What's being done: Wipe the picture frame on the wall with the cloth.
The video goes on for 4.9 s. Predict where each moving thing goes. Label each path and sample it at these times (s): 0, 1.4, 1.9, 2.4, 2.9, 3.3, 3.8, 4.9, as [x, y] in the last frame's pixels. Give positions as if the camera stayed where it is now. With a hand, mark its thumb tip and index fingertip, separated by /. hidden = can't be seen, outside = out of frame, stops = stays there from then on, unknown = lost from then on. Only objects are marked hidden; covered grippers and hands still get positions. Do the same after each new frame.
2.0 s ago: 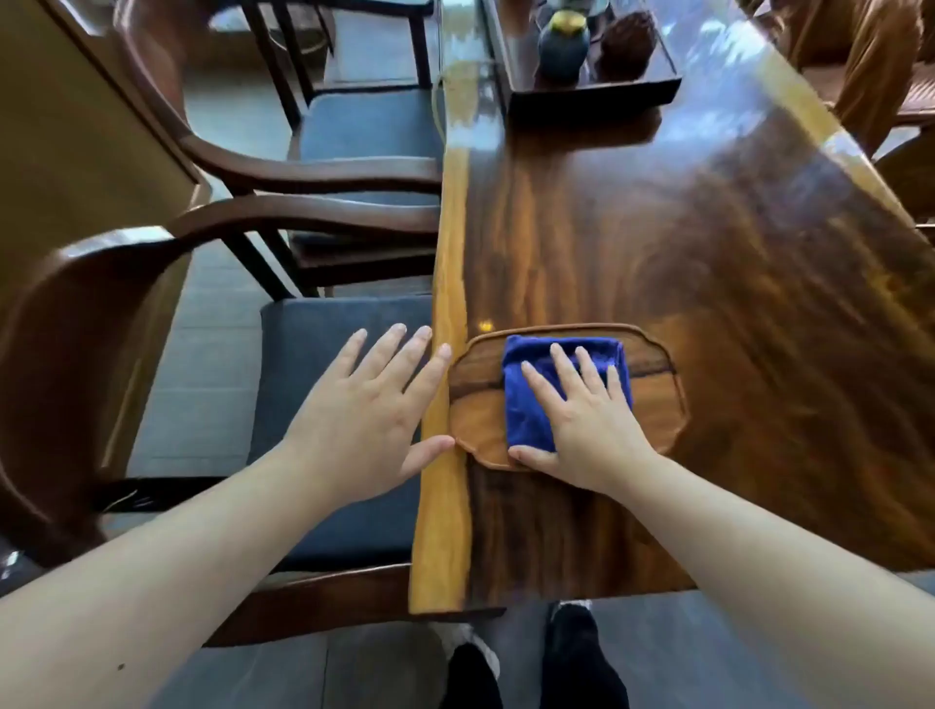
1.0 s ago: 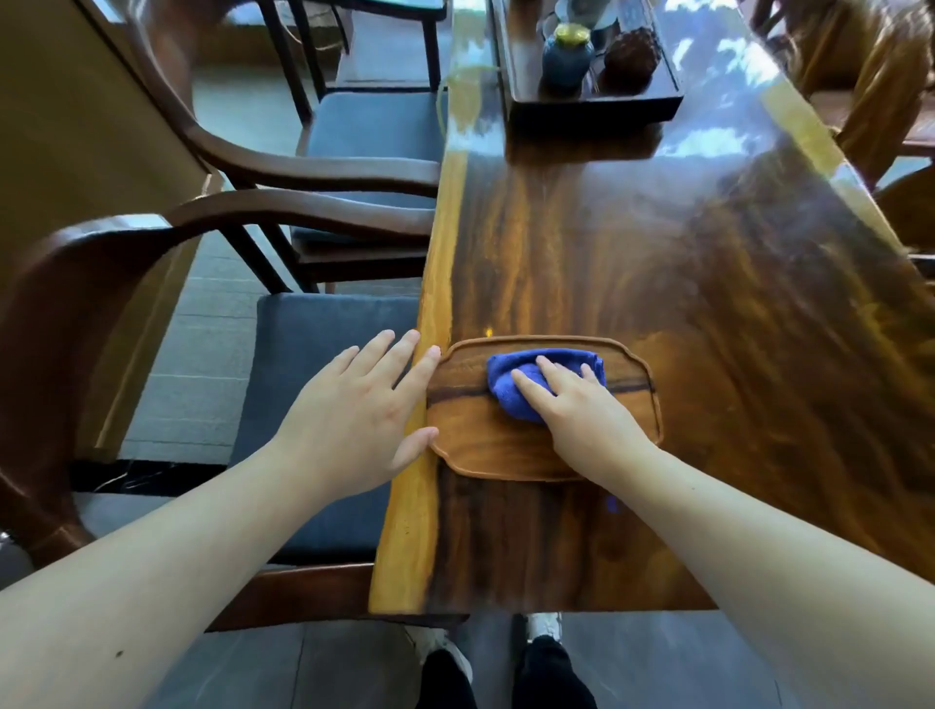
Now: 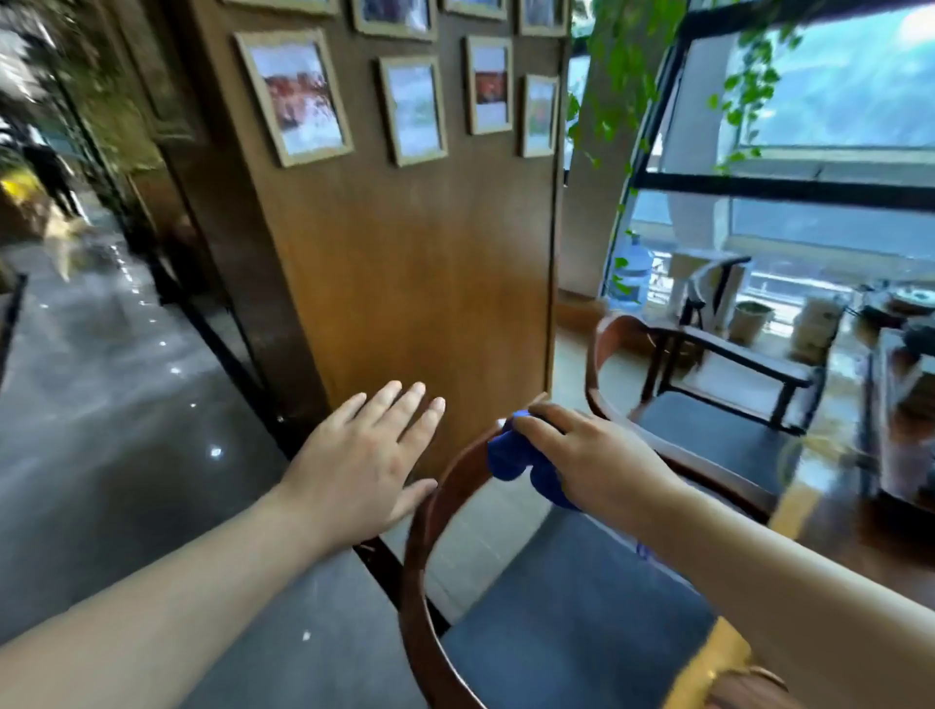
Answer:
blue cloth with hanging loop: [524, 459] [320, 209] [313, 156] [304, 74] [301, 122] [284, 69] [305, 121] [310, 99]
left hand: [435, 483]/[427, 403] [225, 180]/[218, 142] [240, 143]/[233, 106] [284, 127]/[257, 79] [286, 140]/[256, 78] stops
right hand: [562, 473]/[529, 435] [328, 191]/[309, 182] [320, 139]/[307, 133] [313, 72]/[305, 45] [302, 140]/[285, 119] [288, 78]/[276, 53] [309, 129]/[295, 113] [322, 100]/[306, 78]

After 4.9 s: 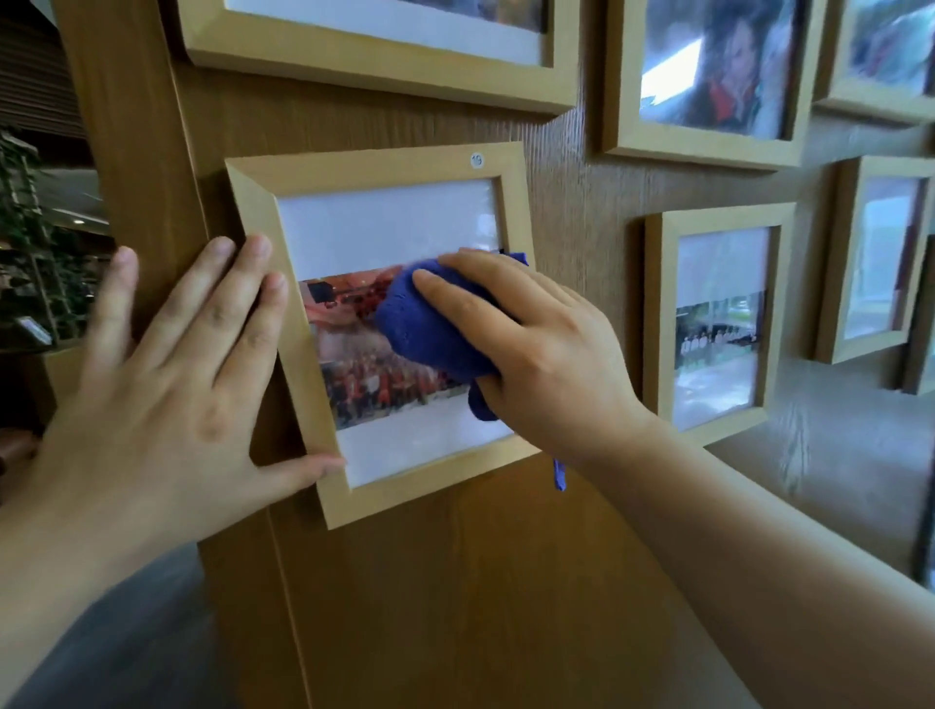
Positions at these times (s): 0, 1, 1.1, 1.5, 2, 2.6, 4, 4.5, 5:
blue cloth with hanging loop: [438, 329] [734, 305] [736, 291] [690, 346] [726, 285] [741, 361] [774, 208] [718, 38] [708, 8]
left hand: [340, 448]/[270, 275] [669, 376]/[642, 250] [674, 368]/[645, 247] [662, 390]/[648, 251] [682, 384]/[668, 238] [690, 384]/[676, 231] [704, 308]/[662, 185] [695, 127]/outside [674, 132]/outside
right hand: [475, 329]/[438, 271] [747, 311]/[734, 245] [749, 299]/[739, 234] [698, 362]/[692, 309] [736, 294]/[736, 241] [744, 376]/[752, 319] [762, 227]/[781, 155] [723, 62]/outside [715, 23]/outside

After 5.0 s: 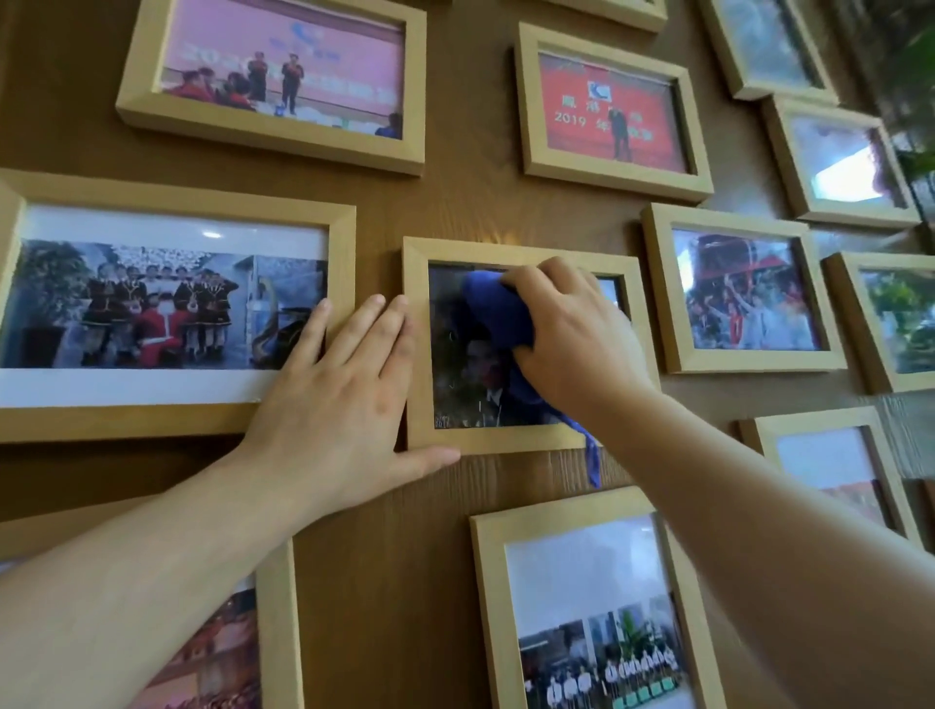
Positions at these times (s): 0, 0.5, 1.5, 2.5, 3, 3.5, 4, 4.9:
blue cloth with hanging loop: [501, 325] [482, 368] [473, 383] [426, 295] [216, 271] [99, 303] [92, 331] [112, 302]
left hand: [464, 441]/[402, 326] [462, 444]/[400, 324] [463, 444]/[403, 316] [277, 422]/[217, 264] [39, 420]/outside [50, 433]/outside [39, 439]/outside [29, 441]/outside
right hand: [512, 334]/[507, 275] [494, 387]/[485, 325] [496, 411]/[483, 354] [435, 313]/[420, 241] [237, 274]/[226, 211] [148, 313]/[117, 254] [120, 340]/[93, 278] [125, 310]/[103, 236]

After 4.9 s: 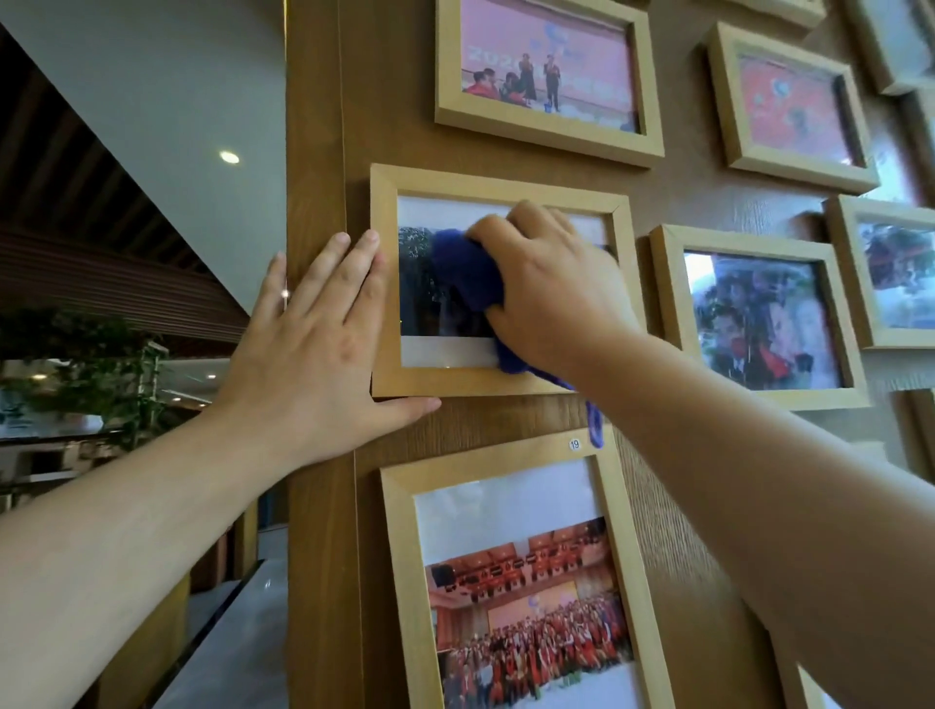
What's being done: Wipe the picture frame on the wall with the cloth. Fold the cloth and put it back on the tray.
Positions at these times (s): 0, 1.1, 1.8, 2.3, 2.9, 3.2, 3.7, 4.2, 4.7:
blue cloth with hanging loop: [473, 281] [592, 294] outside hidden hidden hidden hidden hidden hidden
left hand: [441, 395]/[376, 252] [471, 402]/[404, 267] [799, 493]/[704, 325] unknown
right hand: [485, 287]/[475, 224] [619, 303]/[599, 245] outside unknown

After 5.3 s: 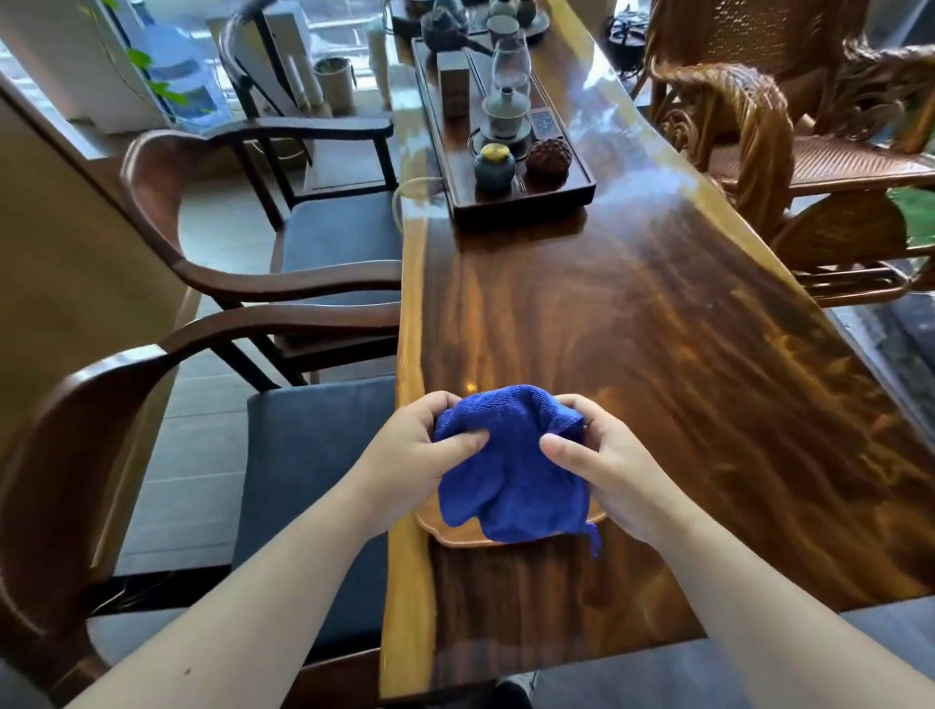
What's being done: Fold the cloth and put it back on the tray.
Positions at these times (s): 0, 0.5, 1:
left hand: [486, 435]/[485, 425] [476, 439]/[463, 440] [474, 433]/[461, 429]
right hand: [536, 445]/[528, 418] [549, 425]/[536, 424] [544, 416]/[538, 413]

